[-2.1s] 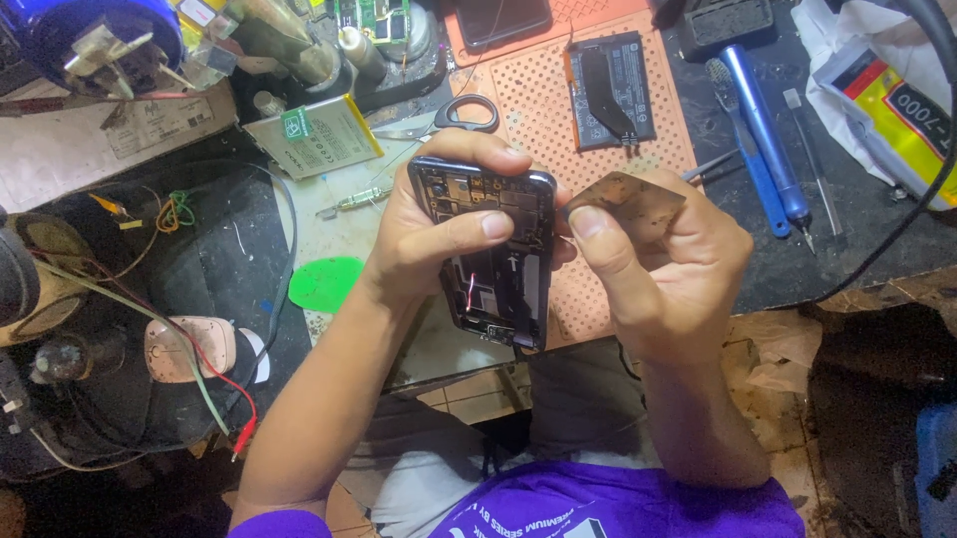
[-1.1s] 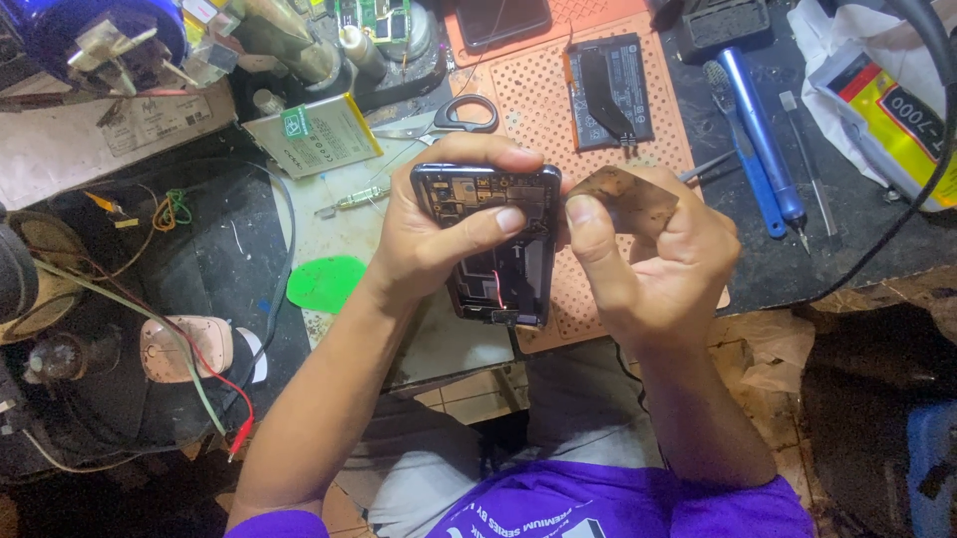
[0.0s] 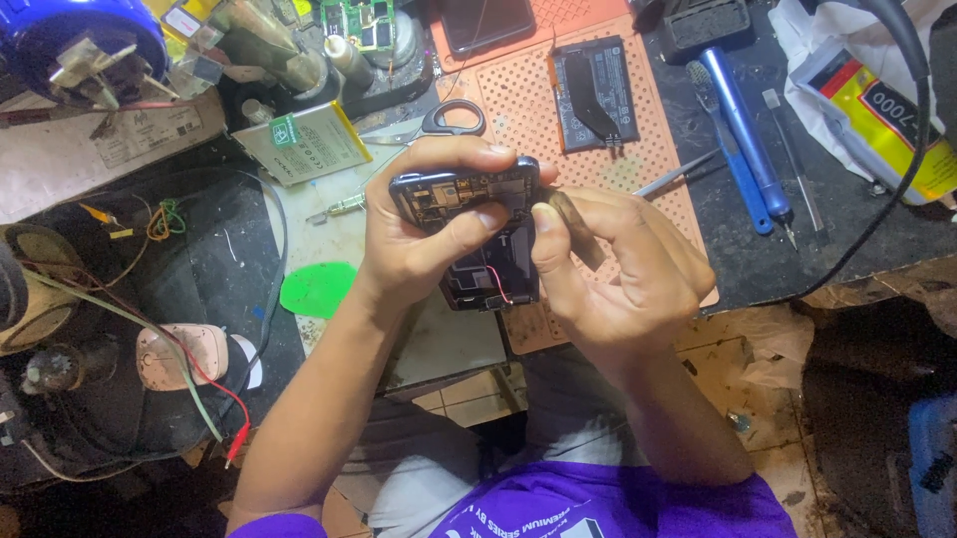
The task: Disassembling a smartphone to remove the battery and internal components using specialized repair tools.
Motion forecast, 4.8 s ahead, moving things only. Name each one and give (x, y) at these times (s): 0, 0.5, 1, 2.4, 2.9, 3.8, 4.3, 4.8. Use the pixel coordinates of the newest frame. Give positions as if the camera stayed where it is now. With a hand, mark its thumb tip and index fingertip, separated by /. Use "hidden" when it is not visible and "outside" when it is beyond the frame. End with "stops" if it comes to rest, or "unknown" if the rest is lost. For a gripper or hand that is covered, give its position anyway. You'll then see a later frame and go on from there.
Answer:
opened black smartphone: (478, 232) (474, 241) (471, 251) (476, 226) (477, 233) (477, 245) (478, 242) (493, 237)
thin metal pry card: (577, 229) (619, 207) (600, 205) (583, 205) (616, 195) (604, 194) (610, 190) (615, 151)
left hand: (502, 216)/(501, 164) (483, 214)/(484, 160) (479, 229)/(483, 172) (494, 204)/(498, 155) (488, 201)/(484, 143) (487, 219)/(494, 164) (499, 217)/(501, 157) (509, 188)/(518, 125)
right hand: (553, 204)/(555, 206) (571, 203)/(570, 193) (551, 208)/(543, 217) (551, 191)/(553, 189) (569, 194)/(565, 182) (558, 201)/(559, 196) (564, 192)/(564, 185) (574, 157)/(563, 165)

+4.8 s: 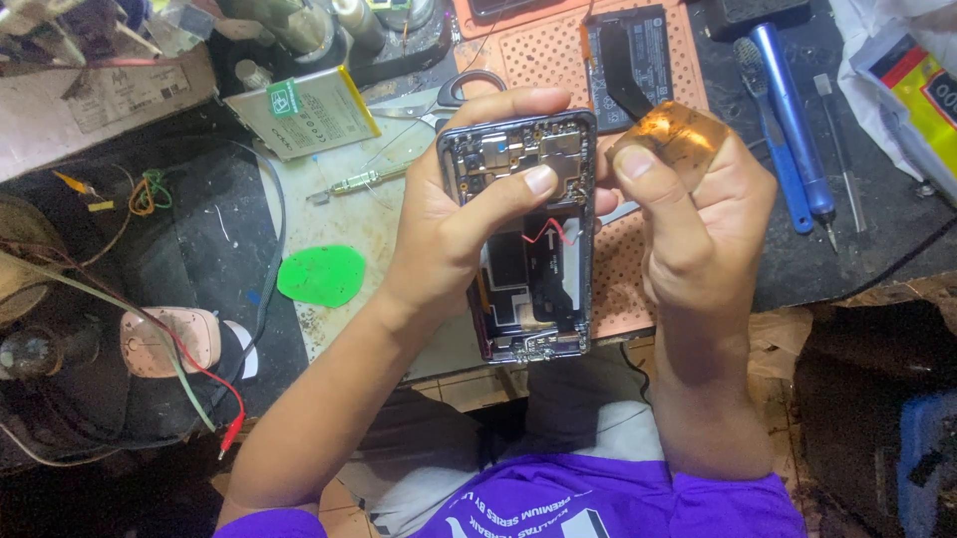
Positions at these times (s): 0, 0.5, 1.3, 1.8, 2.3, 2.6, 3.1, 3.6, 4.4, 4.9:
opened black smartphone: (526, 236) (535, 231) (542, 231) (529, 240) (538, 235) (540, 237) (542, 240) (539, 233) (528, 212) (539, 235)
thin metal pry card: (671, 143) (671, 157) (678, 163) (682, 181) (662, 200) (669, 198) (675, 203) (667, 187) (641, 197) (672, 187)
left hand: (550, 182)/(561, 108) (558, 171)/(566, 115) (568, 180)/(574, 135) (550, 202)/(566, 131) (538, 212)/(555, 153) (546, 217)/(559, 158) (560, 218)/(572, 149) (563, 205)/(575, 157) (554, 197)/(556, 141) (544, 213)/(550, 153)
right hand: (624, 148)/(607, 156) (634, 161)/(621, 165) (641, 170)/(625, 173) (639, 191)/(621, 194) (616, 204)/(605, 211) (622, 197)/(608, 225) (629, 195)/(615, 207) (622, 185)/(613, 196) (613, 174)/(613, 182) (623, 191)/(608, 205)

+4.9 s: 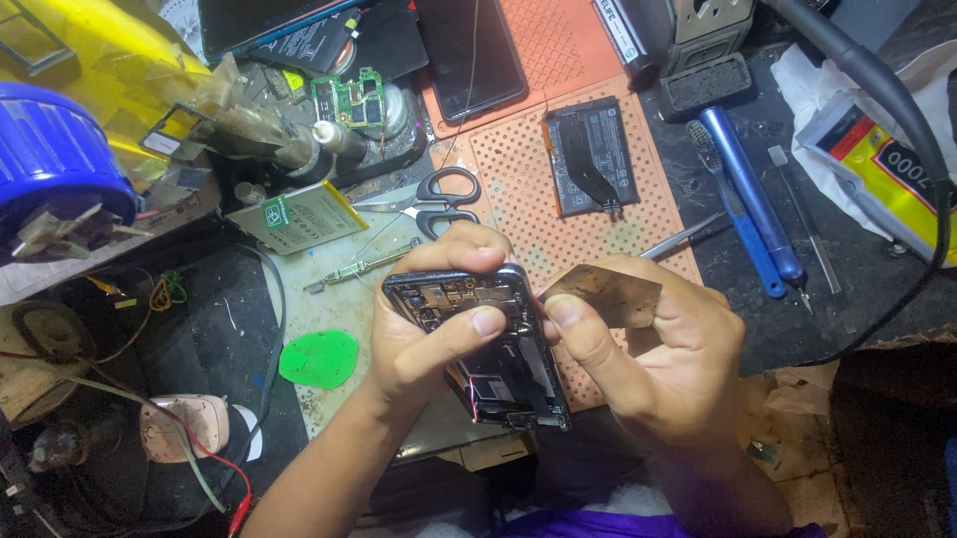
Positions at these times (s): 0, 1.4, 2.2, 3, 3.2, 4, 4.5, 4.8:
opened black smartphone: (487, 344) (478, 317) (486, 336) (474, 323) (483, 337) (478, 329) (467, 314) (467, 315)
thin metal pry card: (606, 294) (571, 317) (600, 299) (573, 321) (607, 300) (581, 309) (557, 333) (584, 345)
left hand: (491, 323)/(493, 268) (511, 304)/(504, 259) (498, 316)/(496, 261) (495, 305)/(485, 255) (489, 315)/(484, 255) (499, 311)/(488, 258) (496, 305)/(478, 257) (470, 291)/(453, 227)
right hand: (559, 302)/(551, 310) (546, 287)/(548, 286) (557, 296)/(552, 299) (543, 308)/(540, 283) (562, 295)/(548, 285) (549, 292)/(549, 288) (529, 298)/(533, 290) (544, 350)/(534, 339)

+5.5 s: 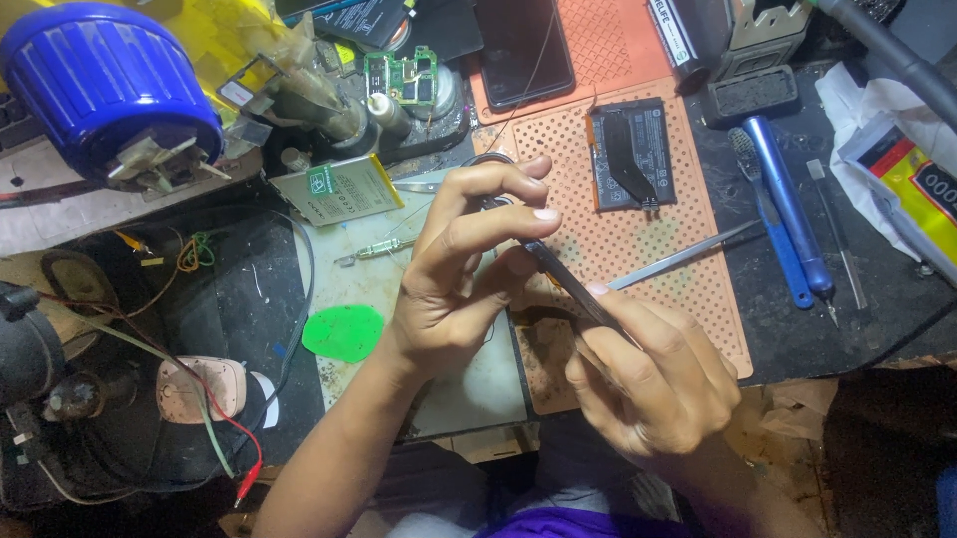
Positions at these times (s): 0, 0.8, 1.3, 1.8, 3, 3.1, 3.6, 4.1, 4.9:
opened black smartphone: (553, 269) (549, 268) (551, 271) (555, 281) (550, 287) (549, 288) (544, 296) (554, 293) (529, 290)
thin metal pry card: (601, 363) (654, 291) (633, 281) (641, 301) (621, 308) (614, 309) (617, 257) (642, 289) (574, 291)
left hand: (524, 256)/(541, 227) (523, 253)/(538, 230) (533, 264)/(551, 230) (529, 269)/(555, 244) (535, 275)/(559, 249) (532, 276)/(558, 251) (520, 273)/(546, 252) (533, 281)/(560, 251) (515, 267)/(537, 239)
right hand: (578, 356)/(584, 332) (606, 292)/(626, 279) (593, 277)/(592, 267) (596, 289)/(589, 272) (588, 298)/(594, 277) (583, 305)/(592, 277) (572, 277)/(565, 275) (590, 283)/(589, 276) (555, 297)/(567, 273)

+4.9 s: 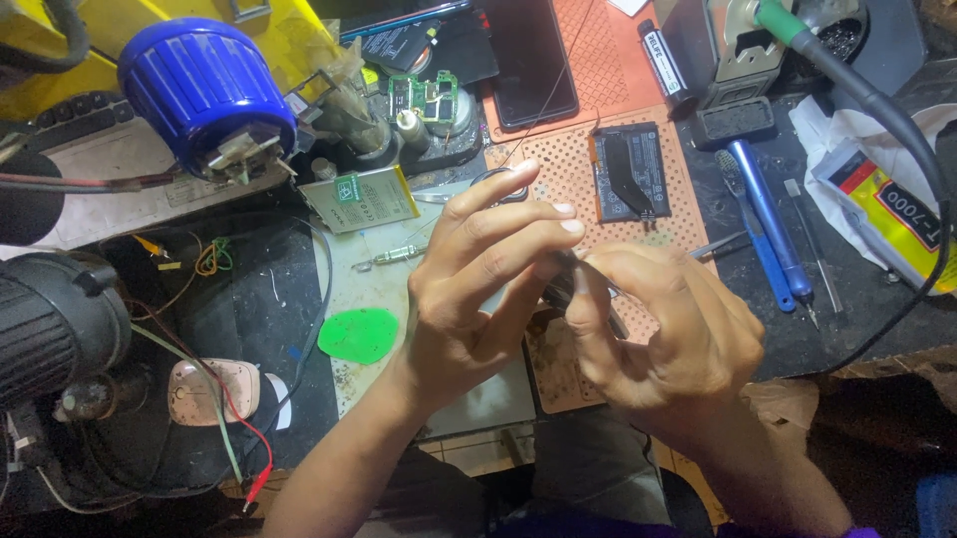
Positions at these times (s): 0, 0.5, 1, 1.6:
thin metal pry card: (601, 279) (646, 255) (708, 226) (651, 256)
right hand: (584, 284)/(593, 264) (603, 266)/(589, 258) (659, 248)/(661, 226) (642, 267)/(646, 265)

